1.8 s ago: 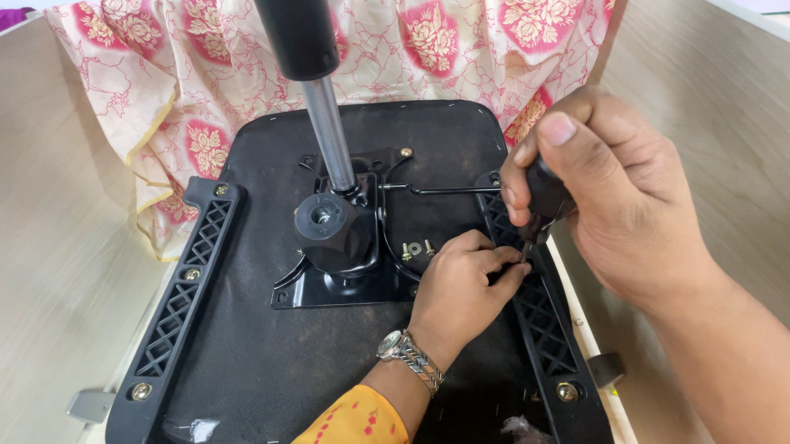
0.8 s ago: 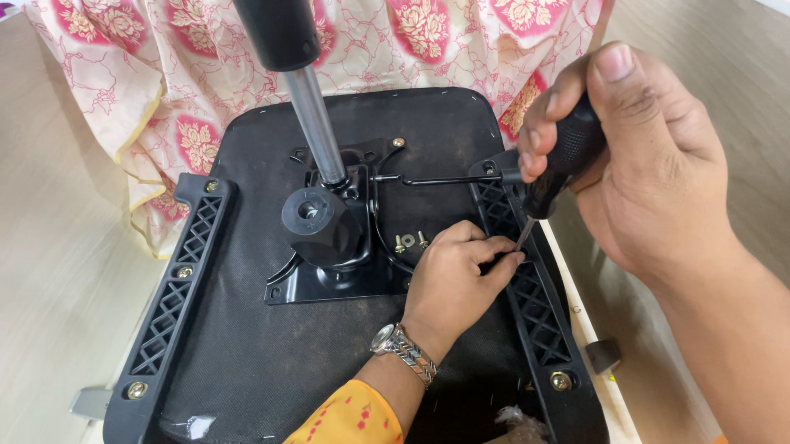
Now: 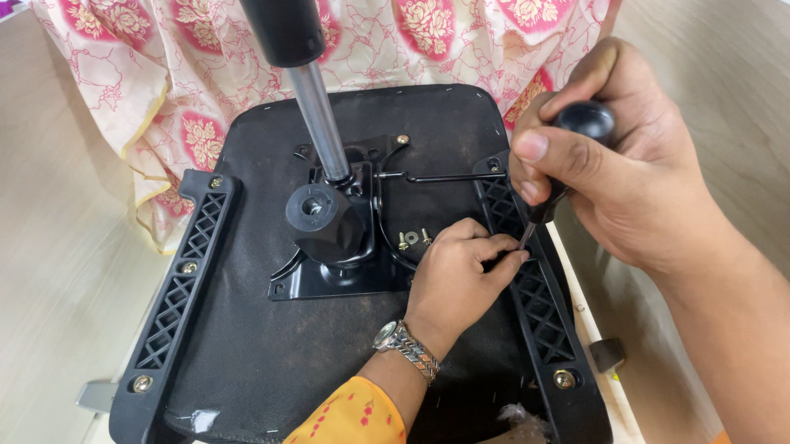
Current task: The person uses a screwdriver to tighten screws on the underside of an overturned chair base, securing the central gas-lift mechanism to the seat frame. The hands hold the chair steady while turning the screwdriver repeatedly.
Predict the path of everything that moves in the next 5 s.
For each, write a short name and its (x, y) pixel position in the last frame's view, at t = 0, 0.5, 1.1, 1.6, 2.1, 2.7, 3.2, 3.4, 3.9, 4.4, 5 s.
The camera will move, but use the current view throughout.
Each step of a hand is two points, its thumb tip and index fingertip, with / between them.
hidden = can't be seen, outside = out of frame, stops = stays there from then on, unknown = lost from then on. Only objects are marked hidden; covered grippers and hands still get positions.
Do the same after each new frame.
black-handled screwdriver: (558, 183) (551, 168) (561, 163) (566, 155) (561, 164) (573, 177) (542, 174) (534, 182) (550, 163) (556, 160) (555, 178)
right hand: (534, 138)/(572, 116) (562, 129)/(549, 105) (596, 103)/(556, 89) (616, 81)/(603, 69) (602, 95)/(583, 86) (598, 101)/(589, 113) (571, 118)/(547, 121) (569, 129)/(521, 136) (610, 87)/(566, 90) (608, 73)/(553, 112) (559, 124)/(558, 120)

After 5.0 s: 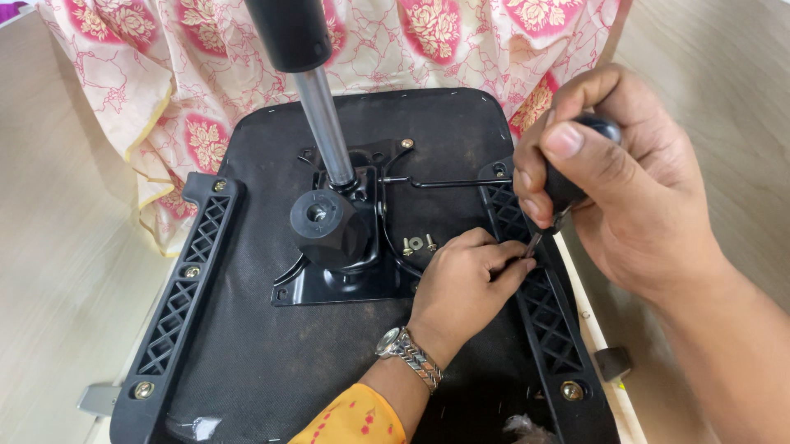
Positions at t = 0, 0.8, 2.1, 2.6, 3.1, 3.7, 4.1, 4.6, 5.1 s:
black-handled screwdriver: (563, 189) (558, 179) (550, 178) (532, 185) (545, 171) (552, 169) (577, 158) (563, 164) (552, 183)
right hand: (567, 135)/(566, 130) (598, 116)/(583, 127) (611, 101)/(560, 110) (573, 131)/(530, 126) (530, 150)/(544, 80) (534, 154)/(572, 78) (560, 132)/(607, 49) (556, 162)/(580, 87) (544, 189)/(551, 114)

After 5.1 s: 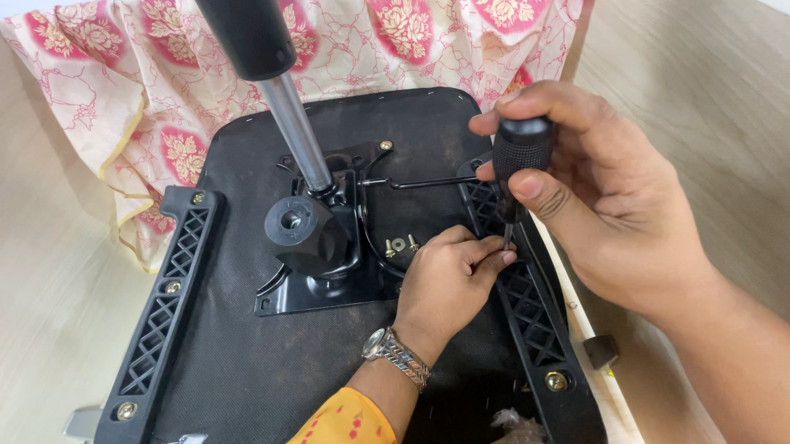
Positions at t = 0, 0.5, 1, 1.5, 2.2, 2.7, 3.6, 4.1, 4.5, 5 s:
black-handled screwdriver: (518, 176) (526, 165) (515, 175) (505, 172) (511, 171) (513, 173) (516, 175) (496, 187) (512, 178) (491, 182)
right hand: (511, 183)/(512, 107) (521, 162)/(532, 86) (490, 189)/(508, 105) (502, 189)/(508, 100) (498, 182)/(513, 104) (486, 190)/(514, 106) (492, 194)/(523, 115) (504, 202)/(493, 144) (490, 209)/(515, 119) (488, 198)/(471, 129)

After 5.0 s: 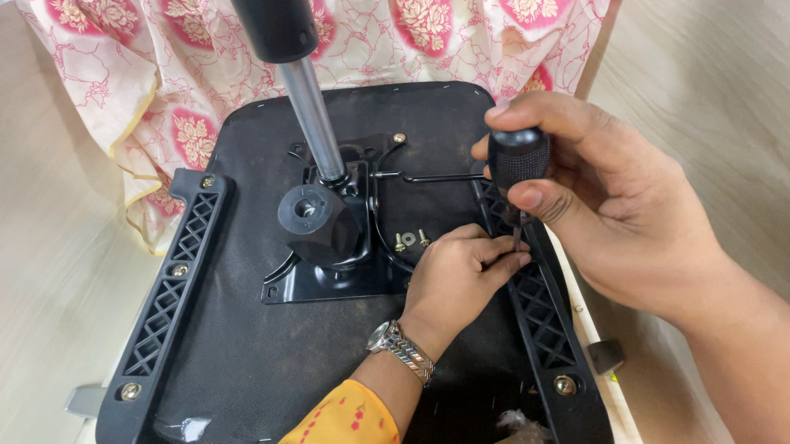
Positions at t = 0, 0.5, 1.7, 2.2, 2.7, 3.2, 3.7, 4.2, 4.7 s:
black-handled screwdriver: (518, 178) (539, 167) (540, 167) (535, 170) (538, 171) (534, 172) (532, 170) (534, 166) (532, 163)
right hand: (514, 194)/(502, 123) (518, 180)/(535, 102) (527, 169)/(548, 92) (506, 196)/(538, 98) (529, 167)/(546, 94) (538, 169)/(539, 115) (528, 159)/(529, 86) (519, 162)/(536, 84) (538, 154)/(548, 77)

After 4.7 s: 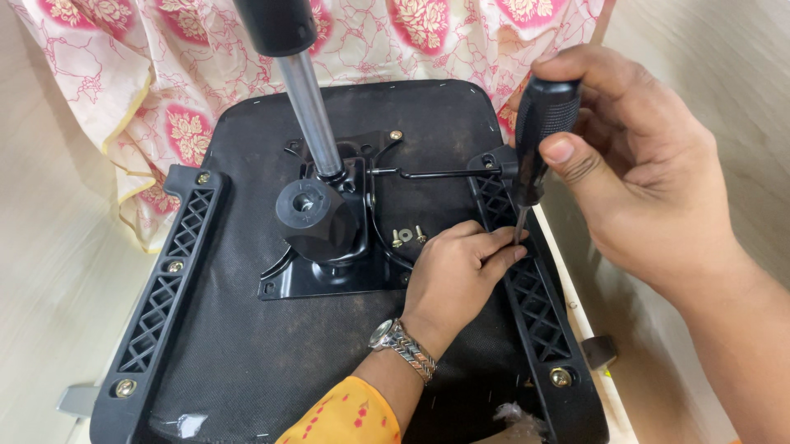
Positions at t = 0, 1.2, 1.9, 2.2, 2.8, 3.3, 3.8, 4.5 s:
black-handled screwdriver: (536, 155) (549, 164) (531, 175) (530, 175) (541, 163) (551, 163) (530, 169) (551, 152)
right hand: (541, 147)/(551, 69) (523, 174)/(556, 102) (532, 181)/(524, 120) (522, 192)/(520, 121) (543, 164)/(553, 93) (532, 166)/(563, 93) (549, 172)/(539, 127) (549, 152)/(574, 90)

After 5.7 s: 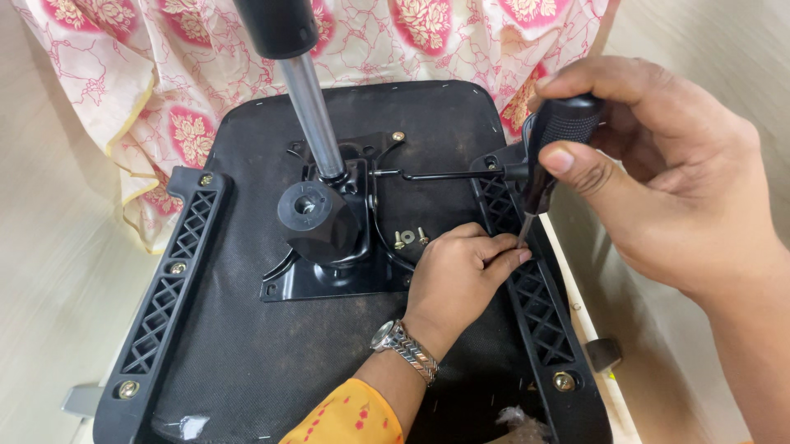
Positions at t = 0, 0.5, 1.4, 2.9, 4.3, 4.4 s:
right hand: (545, 158)/(556, 90) (550, 163)/(544, 100) (571, 158)/(550, 116) (533, 196)/(547, 124) (577, 141)/(573, 90) (580, 132)/(571, 95)

